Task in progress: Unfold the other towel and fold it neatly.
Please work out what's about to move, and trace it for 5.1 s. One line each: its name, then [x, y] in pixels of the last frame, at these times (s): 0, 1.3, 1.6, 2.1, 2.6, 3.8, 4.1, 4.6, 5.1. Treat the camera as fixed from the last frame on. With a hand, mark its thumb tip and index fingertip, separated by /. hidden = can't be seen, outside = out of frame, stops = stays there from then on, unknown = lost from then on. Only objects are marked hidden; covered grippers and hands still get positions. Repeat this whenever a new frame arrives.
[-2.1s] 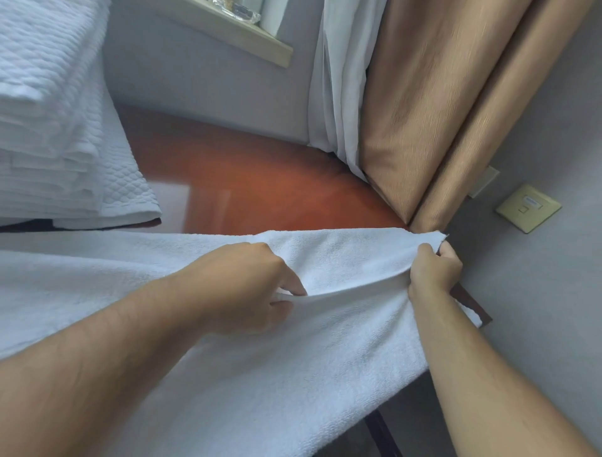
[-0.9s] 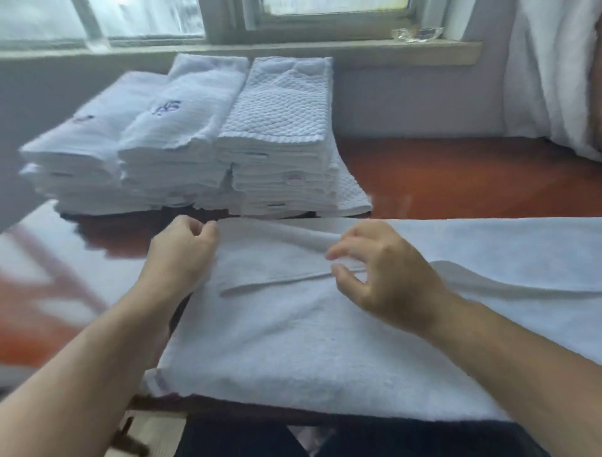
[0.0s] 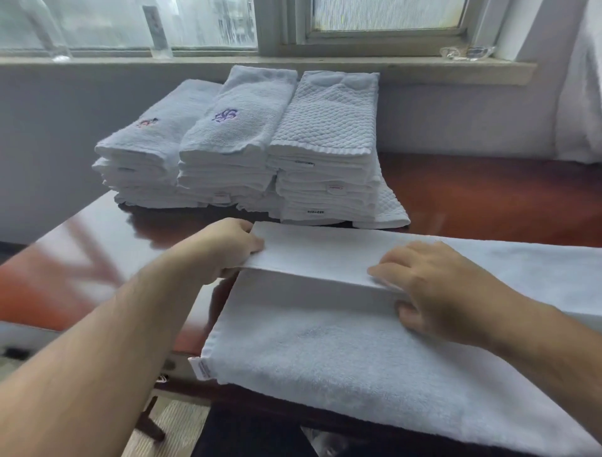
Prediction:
white towel with red flower logo: [508, 292] [543, 314] [525, 332] [553, 336] [557, 267] [382, 261] [405, 247] [438, 276] [431, 276]
left hand: [258, 246]/[263, 249] [319, 271]/[323, 258] [309, 393]/[305, 347] [289, 336]/[292, 327] [269, 231]/[276, 222] [541, 261]/[527, 269] [540, 229]/[518, 235] [495, 217]/[471, 219] [432, 233]/[407, 227]
right hand: [396, 303]/[369, 273] [401, 296]/[398, 279] [355, 440]/[372, 378] [372, 363]/[379, 344] [426, 233]/[416, 238] outside outside outside [527, 218]/[541, 225]

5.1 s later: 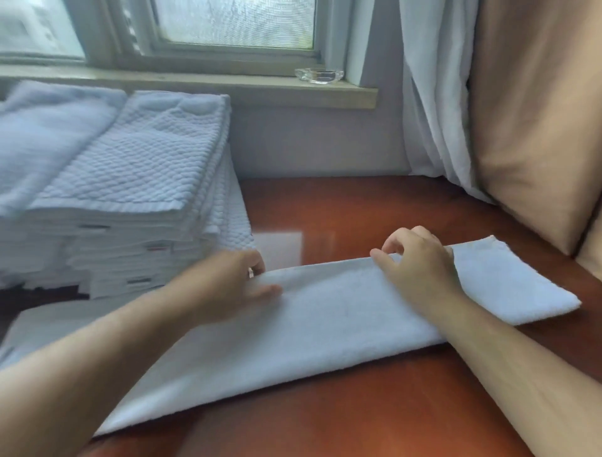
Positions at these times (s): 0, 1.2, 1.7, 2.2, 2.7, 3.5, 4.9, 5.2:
white towel with red flower logo: [287, 335] [289, 313] [271, 335] [271, 351] [257, 347] [260, 363] [409, 304] [427, 310]
left hand: [281, 286]/[257, 280] [5, 305]/[19, 300] [14, 375]/[47, 330] [23, 362]/outside outside [41, 300]/[75, 315] [384, 306]/[382, 255] [405, 308]/[396, 266]
right hand: [375, 250]/[386, 257] [179, 314]/[183, 311] [131, 344]/[132, 345] [104, 363]/[109, 363] [87, 369]/[86, 380] [93, 265]/[57, 328] [500, 245]/[489, 250] [527, 252]/[522, 261]

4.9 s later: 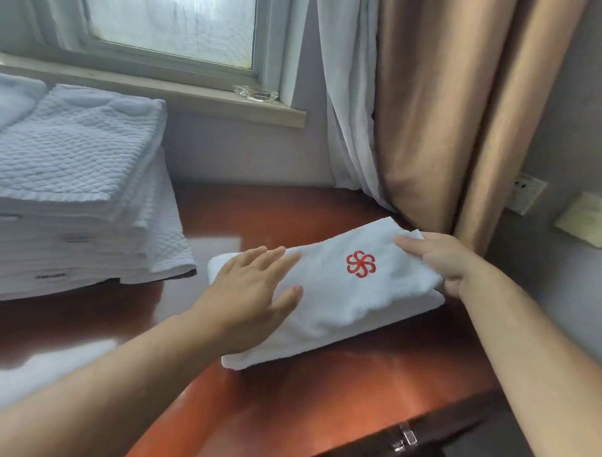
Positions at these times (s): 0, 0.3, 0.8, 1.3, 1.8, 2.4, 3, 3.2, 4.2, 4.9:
white towel with red flower logo: [325, 287] [342, 294] [338, 300] [333, 296] [292, 310] [220, 302] [51, 218] [32, 176] [54, 119] [97, 152]
left hand: [300, 284]/[302, 245] [318, 287]/[316, 257] [315, 307]/[311, 267] [301, 289]/[308, 264] [232, 279]/[196, 278] [198, 221]/[193, 170] outside outside outside [12, 112]/[17, 130]
right hand: [393, 239]/[387, 245] [415, 247]/[413, 255] [411, 251]/[422, 250] [355, 270]/[358, 250] [317, 300]/[350, 272] [216, 233]/[213, 197] [46, 58]/[54, 60] [38, 22]/[59, 26] outside [123, 78]/[132, 89]

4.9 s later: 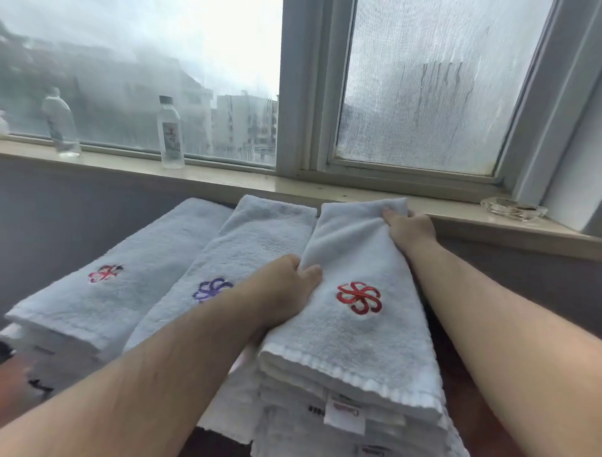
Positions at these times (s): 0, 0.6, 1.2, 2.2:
white towel with red flower logo: [357, 287] [368, 296] [366, 303] [360, 296]
left hand: [319, 262]/[310, 270] [382, 342]/[333, 256] [377, 335]/[327, 250] [374, 333]/[326, 262]
right hand: [385, 207]/[386, 215] [325, 228]/[338, 216] [330, 228]/[332, 217] [366, 250]/[364, 247]

